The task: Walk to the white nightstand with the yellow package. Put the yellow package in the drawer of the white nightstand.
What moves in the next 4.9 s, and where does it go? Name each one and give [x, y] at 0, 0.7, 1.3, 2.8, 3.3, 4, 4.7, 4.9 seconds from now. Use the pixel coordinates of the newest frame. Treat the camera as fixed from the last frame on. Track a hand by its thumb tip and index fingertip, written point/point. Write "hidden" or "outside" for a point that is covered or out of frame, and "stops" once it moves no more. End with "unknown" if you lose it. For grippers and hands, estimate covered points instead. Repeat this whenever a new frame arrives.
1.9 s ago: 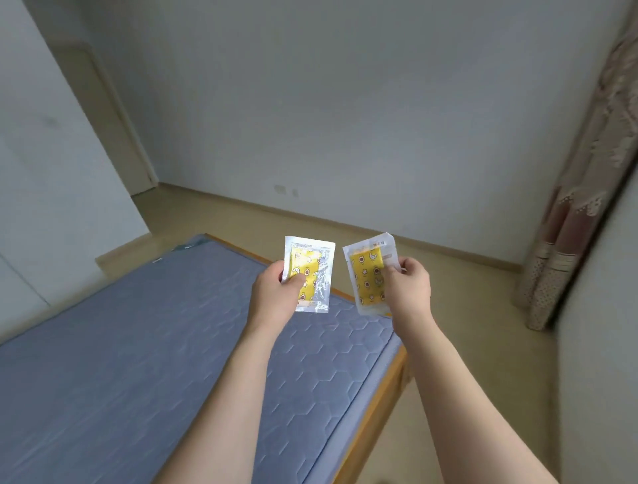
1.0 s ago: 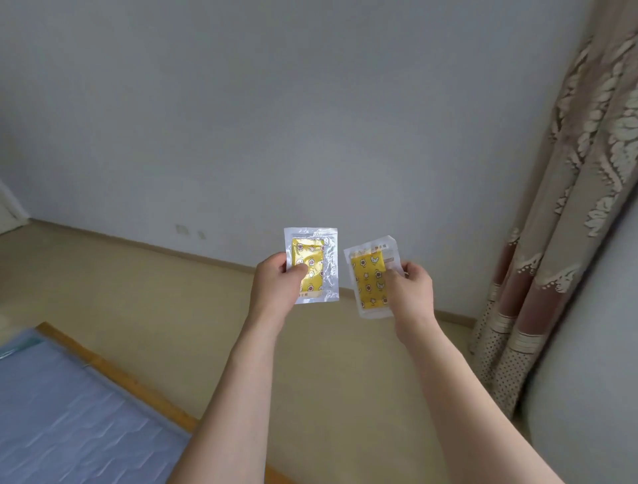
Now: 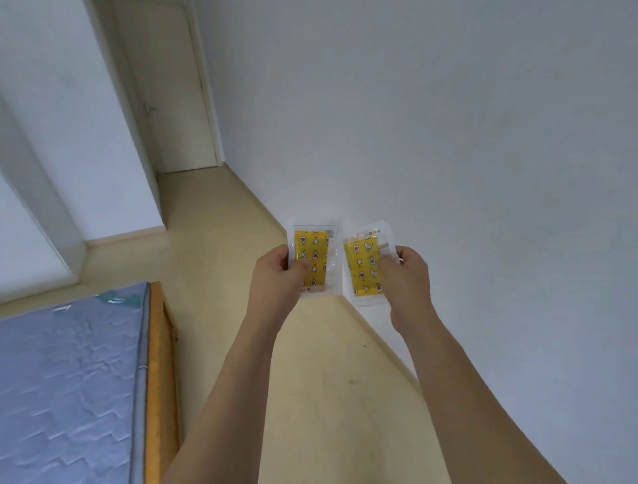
yellow packet in clear wrapper: [315, 259] [200, 144] [147, 125] outside outside outside outside outside
yellow packet in clear wrapper: [367, 263] [233, 158] [174, 130] outside outside outside outside outside
left hand: [303, 263]/[311, 262] [195, 146]/[197, 142] [145, 131]/[147, 126] outside outside outside outside outside
right hand: [385, 255]/[379, 250] [243, 153]/[240, 156] [181, 127]/[179, 129] outside outside outside outside outside

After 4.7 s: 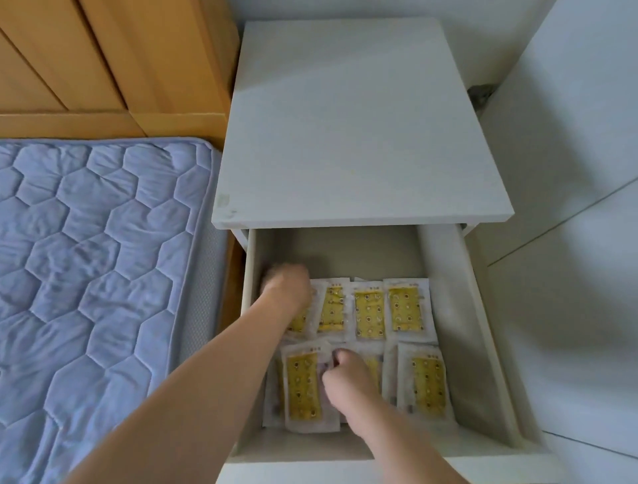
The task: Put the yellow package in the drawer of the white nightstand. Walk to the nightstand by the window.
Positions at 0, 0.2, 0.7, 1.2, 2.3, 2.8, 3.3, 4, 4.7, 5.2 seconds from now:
yellow packet in clear wrapper: [306, 386] [286, 384] [280, 391] [280, 391] hidden hidden hidden hidden hidden hidden
left hand: [296, 285]/[293, 284] [300, 290]/[282, 287] [278, 257]/[285, 246] unknown
right hand: [334, 370]/[322, 363] [316, 367]/[311, 354] [343, 347]/[334, 324] unknown

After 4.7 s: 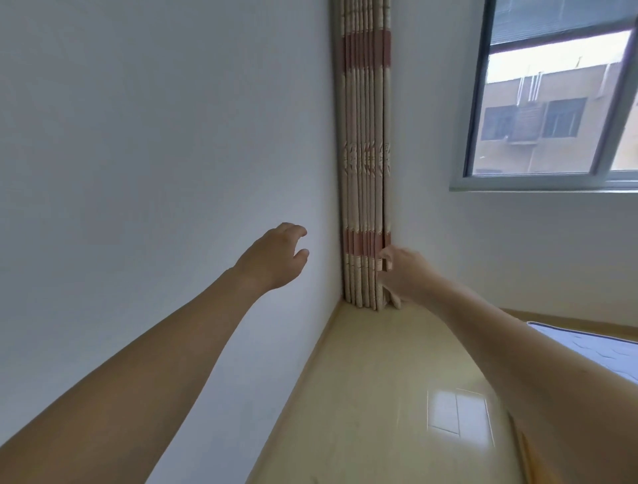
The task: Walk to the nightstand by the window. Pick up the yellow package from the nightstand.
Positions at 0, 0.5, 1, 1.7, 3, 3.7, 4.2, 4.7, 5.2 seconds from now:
left hand: [305, 246]/[304, 229] [377, 201]/[376, 197] [421, 180]/[421, 174] [451, 164]/[452, 160] outside outside outside outside outside
right hand: [385, 272]/[381, 258] [416, 216]/[417, 207] [446, 189]/[449, 184] [472, 173]/[476, 170] outside outside outside outside outside

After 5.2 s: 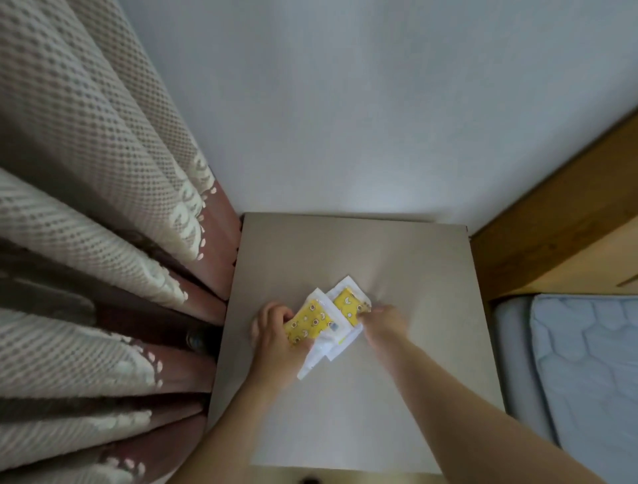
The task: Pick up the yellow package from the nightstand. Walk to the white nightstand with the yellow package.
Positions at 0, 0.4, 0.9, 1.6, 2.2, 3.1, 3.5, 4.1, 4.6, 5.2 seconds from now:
yellow packet in clear wrapper: [313, 327] [317, 313] hidden hidden hidden hidden hidden hidden hidden hidden
yellow packet in clear wrapper: [348, 309] [401, 302] hidden hidden hidden hidden hidden hidden hidden hidden
left hand: [312, 339]/[291, 323] [310, 319]/[304, 315] unknown
right hand: [360, 313]/[365, 319] [431, 290]/[432, 292] unknown

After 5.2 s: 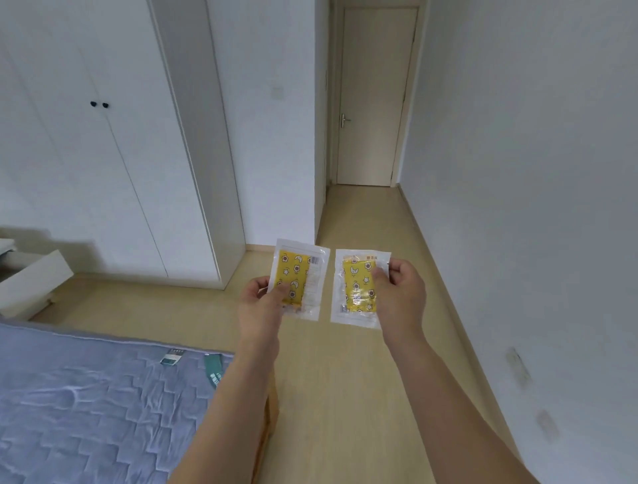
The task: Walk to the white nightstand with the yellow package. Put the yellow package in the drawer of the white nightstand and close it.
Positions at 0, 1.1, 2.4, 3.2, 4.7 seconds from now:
yellow packet in clear wrapper: [297, 278] [198, 159] [2, 143] outside [14, 286]
yellow packet in clear wrapper: [360, 287] [223, 151] [30, 137] [6, 236] [28, 278]
left hand: [286, 286]/[282, 281] [194, 164]/[191, 162] outside outside [5, 295]/[7, 295]
right hand: [378, 269]/[377, 267] [228, 150]/[228, 150] [30, 141]/[29, 140] [8, 239]/outside [30, 277]/[27, 282]

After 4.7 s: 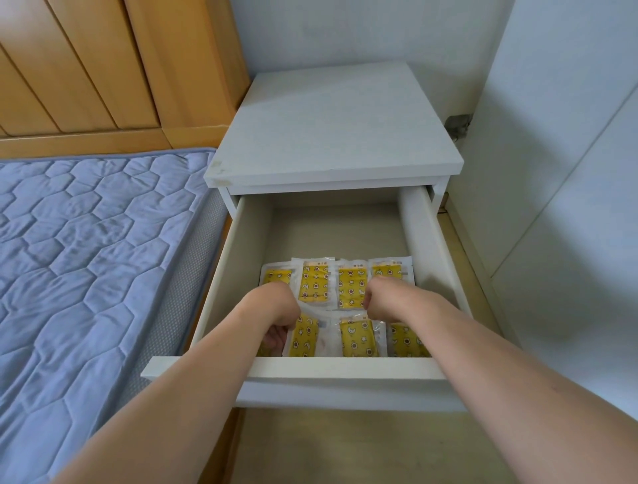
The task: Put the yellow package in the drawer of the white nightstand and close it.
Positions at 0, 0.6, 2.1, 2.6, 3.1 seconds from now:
white nightstand drawer: [334, 314] [334, 314] [339, 264] [337, 230] [334, 223]
left hand: [287, 323]/[285, 331] [313, 282]/[295, 282] [302, 269]/[298, 160] [308, 215]/[291, 137] [309, 194]/[291, 137]
right hand: [379, 306]/[367, 304] [359, 289]/[355, 273] [372, 265]/[370, 160] [359, 215]/[379, 128] [359, 196]/[377, 131]

